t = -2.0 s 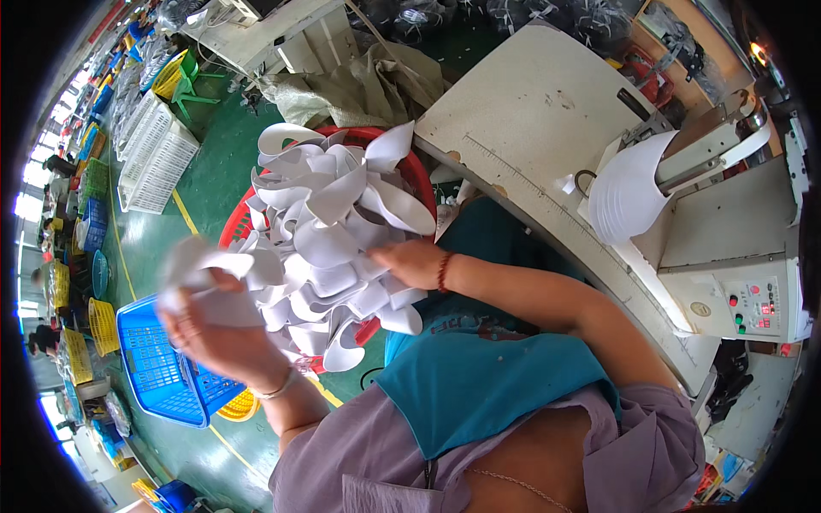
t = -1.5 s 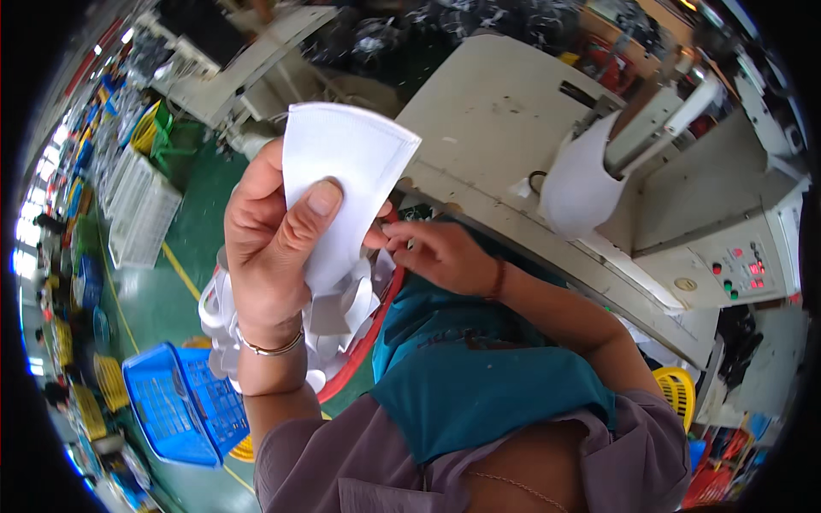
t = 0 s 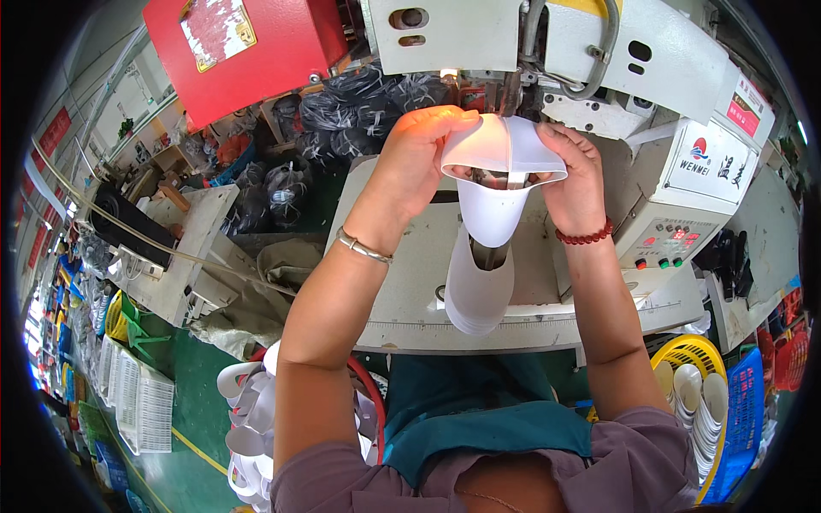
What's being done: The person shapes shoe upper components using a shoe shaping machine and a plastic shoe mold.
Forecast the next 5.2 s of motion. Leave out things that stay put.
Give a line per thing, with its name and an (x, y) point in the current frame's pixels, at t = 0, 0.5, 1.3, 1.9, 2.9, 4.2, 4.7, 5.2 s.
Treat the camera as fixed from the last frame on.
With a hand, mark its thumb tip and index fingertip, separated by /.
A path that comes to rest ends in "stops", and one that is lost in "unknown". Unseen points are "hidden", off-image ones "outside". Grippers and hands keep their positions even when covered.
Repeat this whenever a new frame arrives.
white shoe upper: (500, 173) (496, 186) (496, 215) (492, 245) (479, 288) stops
white shoe upper: hidden hidden hidden hidden hidden (429, 389) (493, 254) (504, 205)
left hand: (469, 110)/(478, 124) (461, 106)/(476, 122) (457, 117)/(481, 129) (464, 194)/(472, 168) (309, 396)/(296, 405) (425, 296)/(479, 322) (481, 237)/(497, 234) (473, 185)/(475, 193)
right hand: (549, 129)/(534, 124) (546, 123)/(532, 117) (541, 133)/(526, 126) (526, 178)/(507, 181) (509, 326)/(504, 318) (458, 358)/(458, 341) (531, 247)/(516, 224) (575, 185)/(557, 185)

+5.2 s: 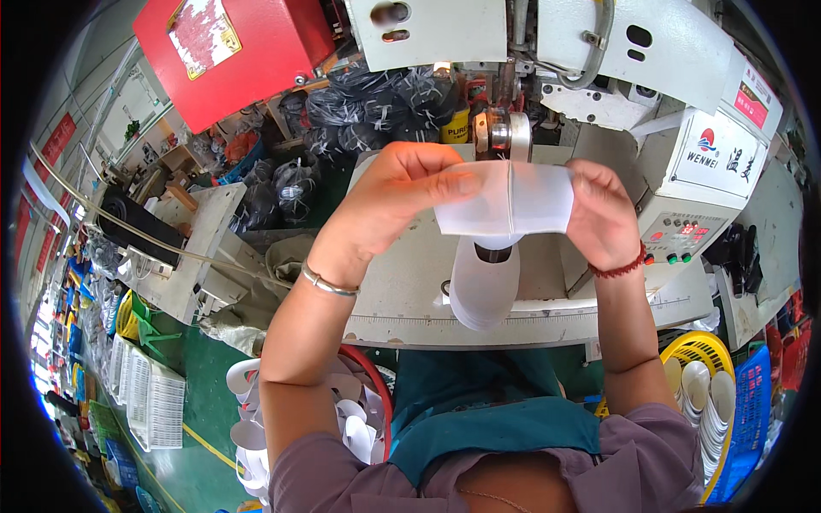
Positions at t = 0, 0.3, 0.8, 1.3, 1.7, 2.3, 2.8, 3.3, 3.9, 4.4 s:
white shoe upper: (504, 200) (499, 175) (501, 163) (500, 163) (498, 183) (498, 192) (493, 210) (488, 270) (476, 268) (476, 268)
left hand: (471, 180)/(475, 188) (464, 135)/(477, 140) (464, 122)/(476, 128) (454, 117)/(468, 123) (453, 107)/(469, 115) (454, 106)/(474, 118) (452, 121)/(478, 125) (466, 222)/(470, 201) (333, 384)/(326, 371) (309, 421)/(286, 407)
right hand: (578, 178)/(560, 179) (568, 141)/(552, 143) (563, 133)/(547, 125) (557, 126)/(546, 122) (553, 124)/(544, 127) (548, 126)/(540, 125) (538, 141)/(519, 141) (529, 207)/(520, 211) (527, 276)/(523, 266) (452, 370)/(441, 368)

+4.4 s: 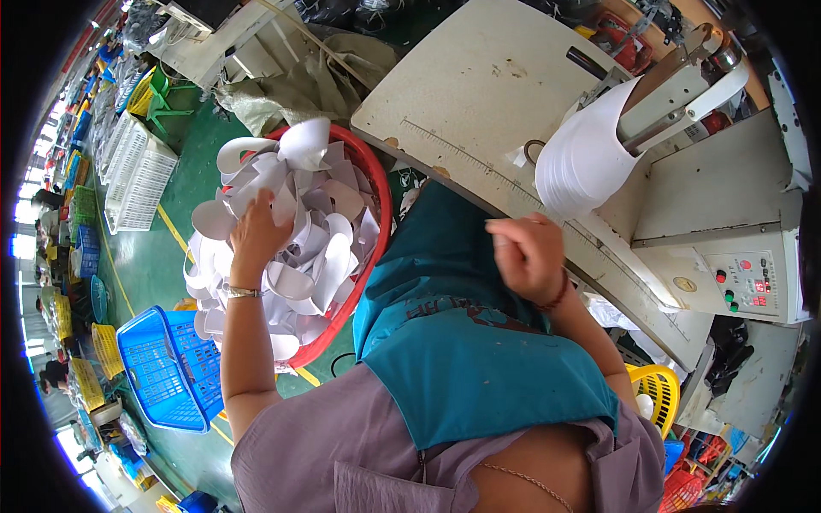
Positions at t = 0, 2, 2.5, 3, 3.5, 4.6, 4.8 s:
white shoe upper: hidden (390, 220) (380, 219) (372, 263) (433, 225) (506, 240) (491, 219)
white shoe upper: hidden hidden hidden hidden (365, 275) (459, 200) (431, 154)
left hand: (291, 222)/(273, 197) (320, 265)/(318, 225) (358, 290)/(343, 248) (372, 286)/(342, 247) (347, 285)/(340, 276) (453, 183)/(496, 173) (420, 135)/(422, 114)
right hand: (501, 237)/(494, 227) (416, 238)/(411, 228) (411, 232)/(402, 229) (397, 284)/(386, 264) (456, 250)/(455, 231) (546, 186)/(506, 183) (553, 215)/(525, 197)

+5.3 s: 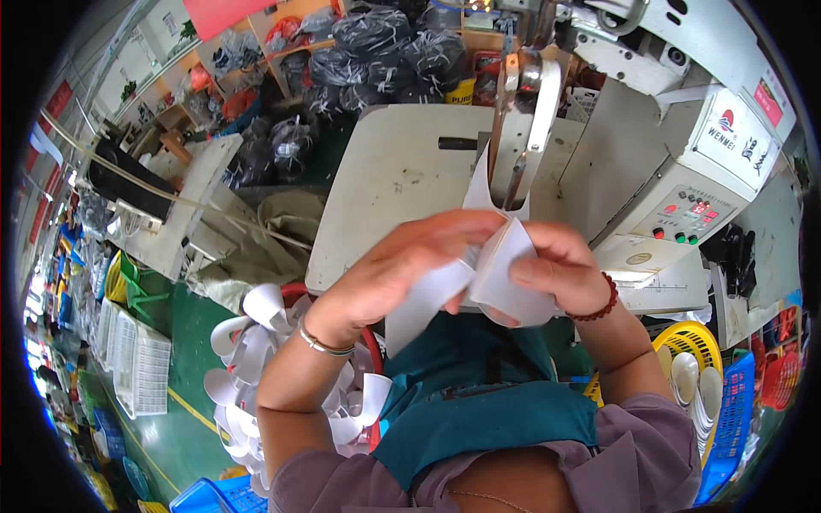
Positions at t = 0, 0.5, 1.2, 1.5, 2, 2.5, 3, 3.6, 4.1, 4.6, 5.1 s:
white shoe upper: (511, 276) (540, 128) (524, 104) (521, 118) (521, 120) (516, 145) (512, 164) (500, 213) (492, 227) hidden hidden
white shoe upper: (423, 301) (425, 169) (435, 140) (434, 139) (432, 137) (434, 146) (403, 155) (418, 220) (388, 252) (468, 215) (499, 254)
left hand: (454, 240)/(492, 226) (507, 103)/(496, 105) (483, 52)/(488, 64) (480, 49)/(484, 63) (484, 51)/(485, 64) (474, 54)/(487, 70) (464, 82)/(482, 92) (481, 154)/(479, 143) (454, 187)/(458, 176) (460, 128)/(488, 95) (489, 133)/(510, 115)
right hand: (525, 274)/(491, 265) (593, 107)/(582, 114) (580, 74)/(564, 69) (574, 68)/(558, 65) (574, 71)/(557, 66) (570, 80)/(554, 83) (553, 89)/(535, 96) (540, 139)/(524, 145) (535, 160)/(531, 166) (490, 202)/(491, 177) (502, 225)/(465, 222)

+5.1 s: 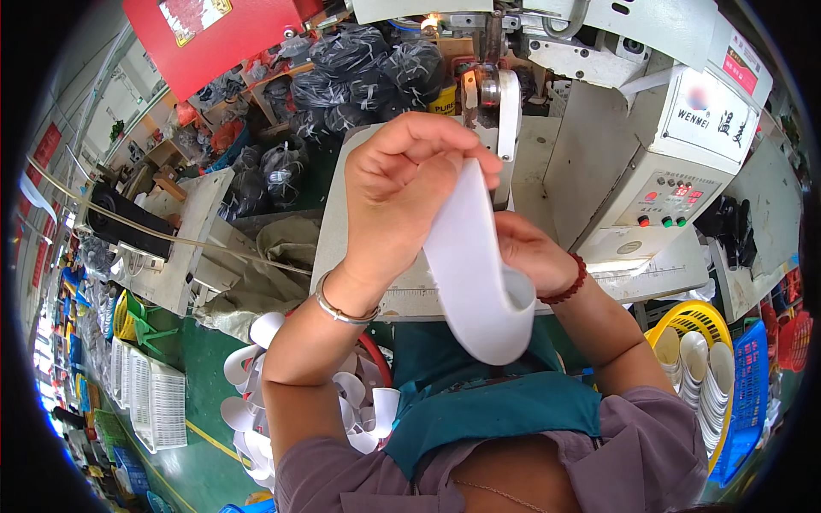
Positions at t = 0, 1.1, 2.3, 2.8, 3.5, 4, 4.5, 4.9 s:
white shoe upper: (477, 269) (496, 132) (489, 130) (489, 142) (483, 178) (480, 237) (469, 233) (469, 233)
left hand: (452, 159)/(470, 139) (455, 102)/(461, 106) (439, 69)/(459, 71) (441, 67)/(465, 72) (428, 100)/(455, 100) (452, 185)/(455, 166) (381, 325)/(377, 307) (297, 351)/(265, 343)
right hand: (479, 240)/(446, 241) (548, 103)/(535, 103) unknown

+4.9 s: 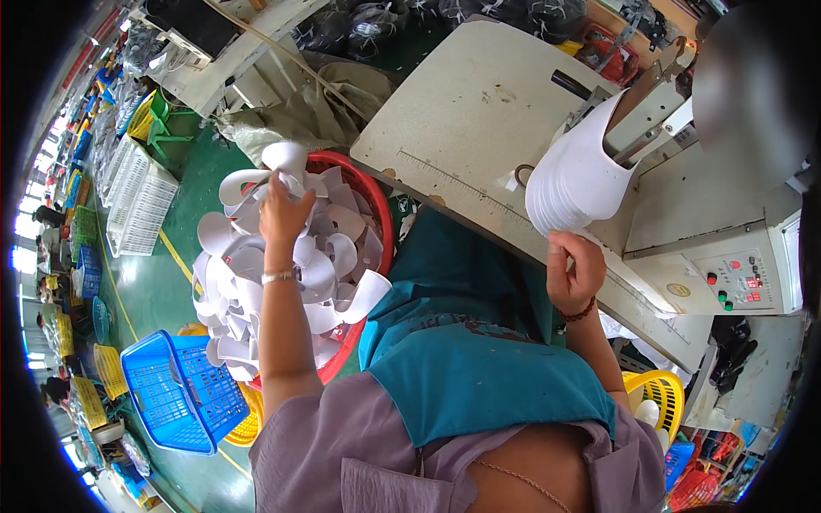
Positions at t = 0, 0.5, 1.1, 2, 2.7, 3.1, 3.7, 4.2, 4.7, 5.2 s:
white shoe upper: (285, 163) (364, 204) (567, 224) (712, 165) (738, 138) (729, 106) (697, 92) (683, 100) (671, 112) (649, 125)
left hand: (310, 192)/(279, 169) (352, 221)/(346, 200) (485, 264)/(530, 230) (579, 95)/(607, 122) (672, 65)/(685, 110) (685, 54)/(685, 65) (670, 21)/(678, 38) (667, 15)/(677, 34) (652, 11)/(668, 37) (626, 26)/(641, 45)
right hand: (559, 242)/(556, 236) (522, 251)/(517, 244) (591, 203)/(554, 159) (645, 224)/(627, 181) (717, 182)/(694, 149) (742, 138)/(728, 134) (727, 107)/(721, 96) (717, 97)/(707, 86) (712, 98)/(702, 92) (687, 101)/(672, 97)

